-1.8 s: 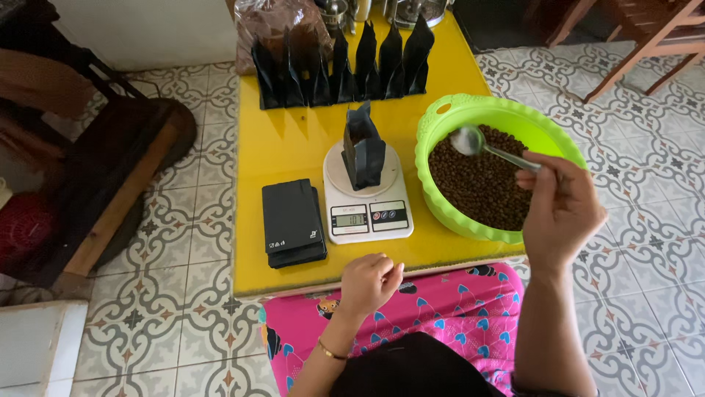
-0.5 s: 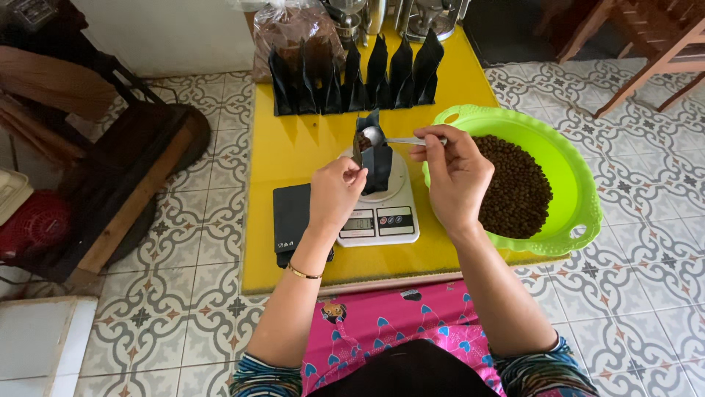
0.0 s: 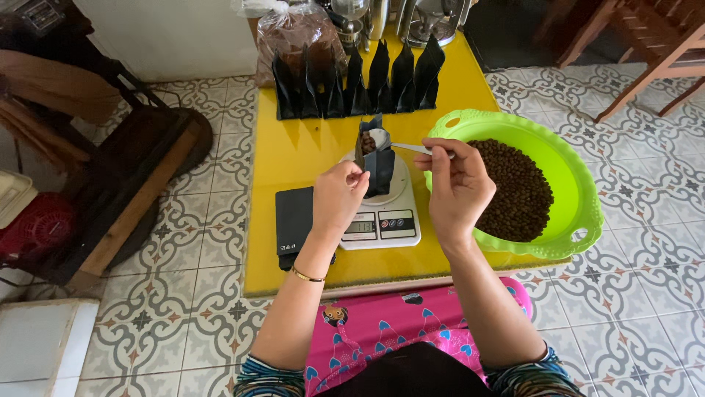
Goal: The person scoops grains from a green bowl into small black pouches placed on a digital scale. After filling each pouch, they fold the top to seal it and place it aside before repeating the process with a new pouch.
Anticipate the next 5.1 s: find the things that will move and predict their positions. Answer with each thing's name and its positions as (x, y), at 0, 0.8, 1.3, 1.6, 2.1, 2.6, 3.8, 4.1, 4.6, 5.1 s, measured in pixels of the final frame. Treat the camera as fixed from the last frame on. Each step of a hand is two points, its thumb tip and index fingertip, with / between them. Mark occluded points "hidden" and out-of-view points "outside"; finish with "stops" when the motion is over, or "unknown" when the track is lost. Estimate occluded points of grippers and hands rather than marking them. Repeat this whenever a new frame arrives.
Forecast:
metal spoon: (408, 147) (427, 141) (436, 144) (465, 150) (504, 171) (383, 146) (400, 152) (408, 150) (416, 143) (425, 140)
left hand: (367, 174)/(363, 178) (349, 229)/(346, 248) (391, 276)/(380, 292) (390, 271)/(379, 291) (390, 273)/(377, 289) (390, 276)/(379, 294) (375, 193)/(355, 172) (379, 187)/(366, 171) (375, 186)/(369, 181) (390, 273)/(378, 290)
right hand: (440, 148)/(436, 144) (487, 151)/(481, 148) (503, 155)/(496, 152) (540, 162)/(529, 164) (550, 190)/(538, 180) (393, 158)/(383, 148) (426, 150)/(424, 144) (436, 152)/(435, 148) (452, 148)/(449, 145) (484, 143)/(478, 142)

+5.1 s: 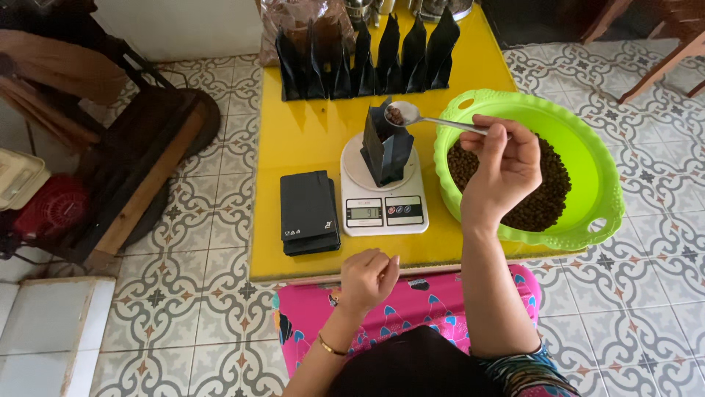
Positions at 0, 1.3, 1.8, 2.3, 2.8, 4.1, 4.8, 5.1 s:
metal spoon: (437, 121) (548, 175) (513, 218) (520, 221) stops
black pouch: (386, 146) (386, 146) (386, 146) (386, 146) (386, 139) (414, 250) stops
left hand: (397, 259)/(385, 276) (393, 257)/(382, 275) (393, 256)/(380, 274) (395, 257)/(383, 274) (395, 257)/(385, 270) (420, 269)/(397, 243) (419, 267)/(396, 236) (424, 273)/(410, 230)
right hand: (501, 125)/(495, 124) (636, 190)/(622, 191) (526, 245)/(517, 237) (442, 213)/(445, 194) (379, 165)/(406, 150) (427, 260)/(435, 254) (424, 254)/(437, 253) (425, 264)/(447, 217)

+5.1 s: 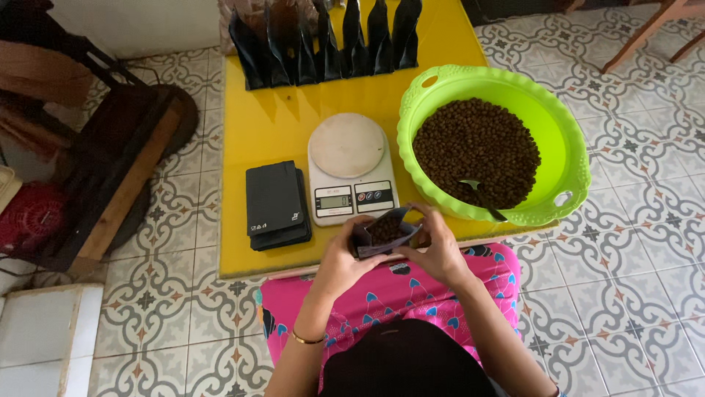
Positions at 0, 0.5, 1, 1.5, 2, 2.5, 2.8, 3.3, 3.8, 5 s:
left hand: (391, 260)/(374, 217) (382, 257)/(370, 221) (384, 253)/(366, 229) (383, 246)/(365, 227) (378, 236)/(364, 215) (381, 229)/(374, 216) (376, 224)/(371, 223) (361, 221)/(366, 218) (364, 222)/(370, 221) (367, 236)/(374, 229)
right hand: (394, 250)/(412, 201) (399, 249)/(407, 219) (389, 249)/(402, 222) (376, 248)/(395, 219) (379, 235)/(393, 205) (380, 227)/(385, 217) (379, 222)/(385, 216) (384, 217)/(377, 215) (390, 208)/(380, 214) (403, 233)/(395, 233)

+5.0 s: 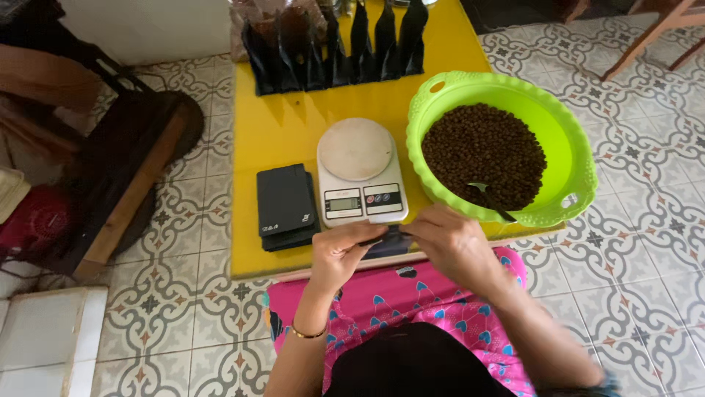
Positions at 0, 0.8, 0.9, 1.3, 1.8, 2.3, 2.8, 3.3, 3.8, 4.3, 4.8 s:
black pouch: (388, 239) (473, 29) (464, 40) (442, 40) (437, 35) stops
black pouch: (285, 200) (285, 200) (285, 200) (285, 200) (285, 200) (284, 197) (287, 188) (390, 274) (394, 276) (387, 263) (396, 247)
left hand: (379, 236)/(386, 229) (390, 239)/(372, 255) (391, 240)/(376, 254) (390, 238)/(377, 252) (391, 239)/(377, 255) (364, 261)/(373, 268) (312, 274)/(307, 239) (361, 283)/(353, 304) (412, 327)/(407, 295) (407, 316)/(400, 292) (399, 267)/(393, 272)
right hand: (414, 233)/(406, 233) outside (488, 9)/(489, 14) (454, 16)/(455, 29) (457, 22)/(455, 15) (290, 234)/(284, 186) (299, 229)/(287, 211) (430, 270)/(458, 287) (412, 337)/(407, 295) (413, 317)/(403, 294) (425, 277)/(421, 283)

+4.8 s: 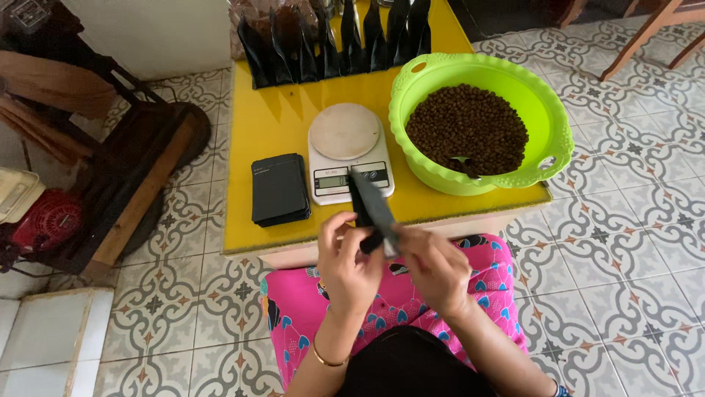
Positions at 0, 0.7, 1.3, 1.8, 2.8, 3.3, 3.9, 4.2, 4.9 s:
black pouch: (372, 212) (389, 228) (389, 243) (404, 256) (388, 238) (391, 265) (394, 263) (387, 246) (381, 195)
left hand: (377, 234)/(370, 236) (413, 259)/(409, 263) (347, 206)/(343, 190) (345, 226)/(350, 225) (335, 240)/(330, 240) (334, 233)/(336, 229) (328, 241)/(336, 241) (324, 246)/(329, 242) (418, 240)/(357, 160)
right hand: (399, 238)/(394, 243) (405, 265)/(388, 257) (393, 299)/(398, 285) (426, 280)/(397, 240) (457, 243)/(420, 237) (469, 277)/(384, 261) (426, 285)/(393, 248) (418, 251)/(404, 238) (410, 231)/(404, 207)

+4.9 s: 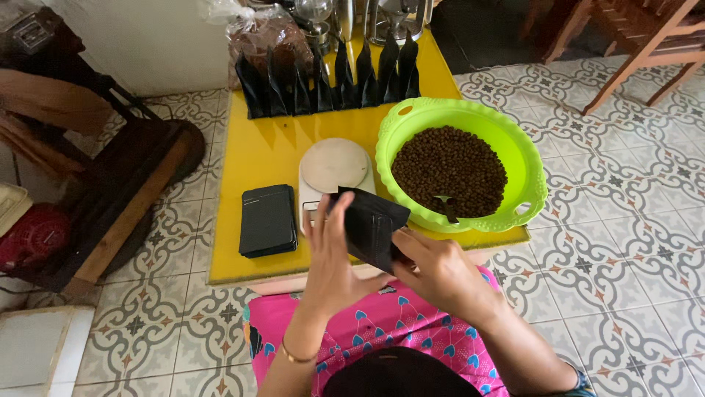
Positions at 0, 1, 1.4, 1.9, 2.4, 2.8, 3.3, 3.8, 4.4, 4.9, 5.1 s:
metal spoon: (447, 208) (471, 184) (488, 144) (476, 157) (481, 166) (443, 184) (487, 176) (467, 189) (482, 182) (436, 203) (440, 205)
black pouch: (368, 227) (370, 228) (369, 226) (373, 215) (382, 215) (385, 217) (379, 222) stops
left hand: (402, 274)/(344, 198) (376, 256)/(352, 206) (376, 253)/(350, 205) (381, 240)/(353, 195) (389, 239)/(362, 197) (392, 241)/(365, 199) (385, 245)/(360, 206) (384, 251)/(359, 209) (389, 249)/(363, 207) stops
right hand: (395, 264)/(390, 241) (472, 181)/(469, 173) (493, 144)/(491, 139) (512, 148)/(513, 140) (520, 156)/(523, 144) (470, 174)/(469, 153) (520, 179)/(516, 172) (500, 177)/(485, 172) (538, 177)/(529, 169) (476, 201)/(462, 188) (476, 213)/(464, 199)

